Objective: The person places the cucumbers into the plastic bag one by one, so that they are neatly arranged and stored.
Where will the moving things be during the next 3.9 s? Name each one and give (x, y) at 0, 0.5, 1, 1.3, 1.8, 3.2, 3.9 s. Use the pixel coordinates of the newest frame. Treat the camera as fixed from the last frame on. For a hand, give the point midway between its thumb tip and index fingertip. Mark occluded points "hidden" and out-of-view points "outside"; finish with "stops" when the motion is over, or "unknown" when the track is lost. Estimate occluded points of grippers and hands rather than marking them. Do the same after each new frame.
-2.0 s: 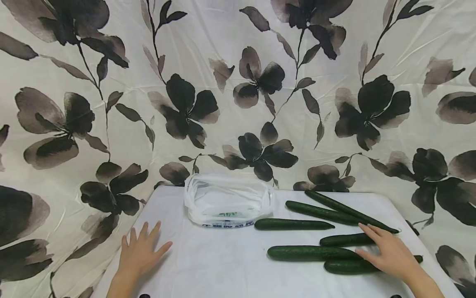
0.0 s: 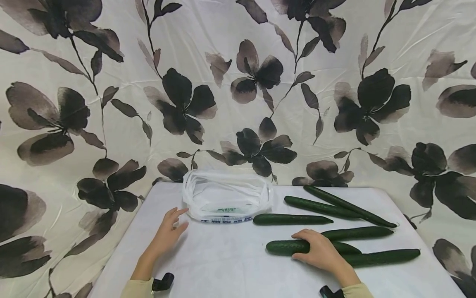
thick dark green cucumber: (312, 248) (312, 248) (312, 248) (311, 248) (312, 248) (294, 242) (261, 216)
left hand: (181, 214) (184, 198) (192, 189) (191, 191) (190, 190) (187, 194) (186, 195)
right hand: (283, 244) (286, 245) (286, 244) (288, 245) (290, 246) (277, 239) (248, 216)

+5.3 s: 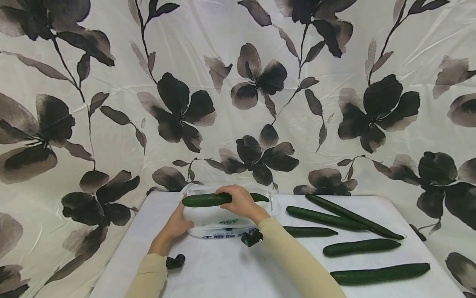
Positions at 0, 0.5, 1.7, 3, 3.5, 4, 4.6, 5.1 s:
right hand: (211, 200) (208, 196) (212, 197) (215, 198) (220, 196) (228, 191) (243, 200) (260, 211)

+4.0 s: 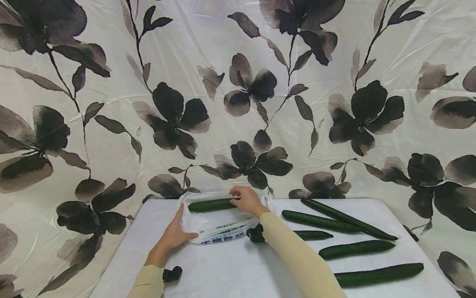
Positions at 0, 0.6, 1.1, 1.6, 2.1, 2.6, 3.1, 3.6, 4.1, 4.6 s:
tapered dark green cucumber: (293, 235) (293, 235) (293, 235) (293, 235) (293, 235) (291, 236) (291, 236) (291, 234) (282, 224) (271, 220)
right hand: (224, 196) (238, 205) (256, 215) (270, 222) (276, 229) (278, 234) (277, 234) (277, 230) (271, 223) (260, 219)

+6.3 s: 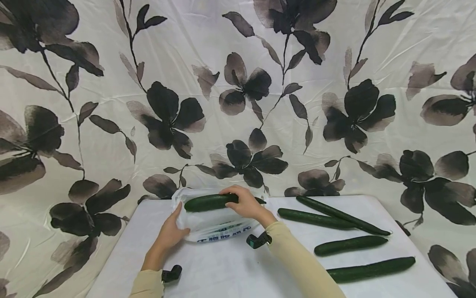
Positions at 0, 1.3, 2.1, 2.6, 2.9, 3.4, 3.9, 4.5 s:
tapered dark green cucumber: (225, 199) (216, 202) (218, 204) (218, 207) stops
right hand: (216, 198) (205, 200) (208, 203) (208, 205) (209, 206) stops

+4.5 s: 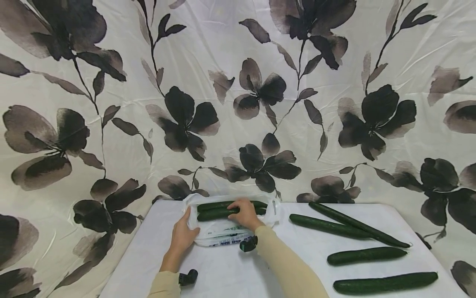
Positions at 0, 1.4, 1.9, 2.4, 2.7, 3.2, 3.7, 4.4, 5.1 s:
right hand: (222, 212) (224, 209) (230, 209) (246, 213) (259, 216) (282, 214) (302, 212) (317, 217) (314, 221)

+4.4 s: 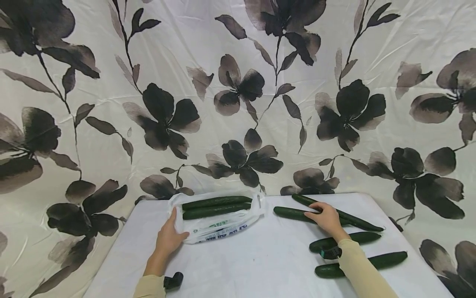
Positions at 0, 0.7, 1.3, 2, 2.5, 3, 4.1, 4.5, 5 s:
long dark green cucumber: (312, 217) (311, 216) (304, 217) (296, 211) (278, 207) (258, 206) (224, 210) (216, 212) (212, 215)
right hand: (299, 209) (296, 213) (288, 214) (279, 209) (263, 206) (243, 204) (213, 209) (204, 212) (200, 215)

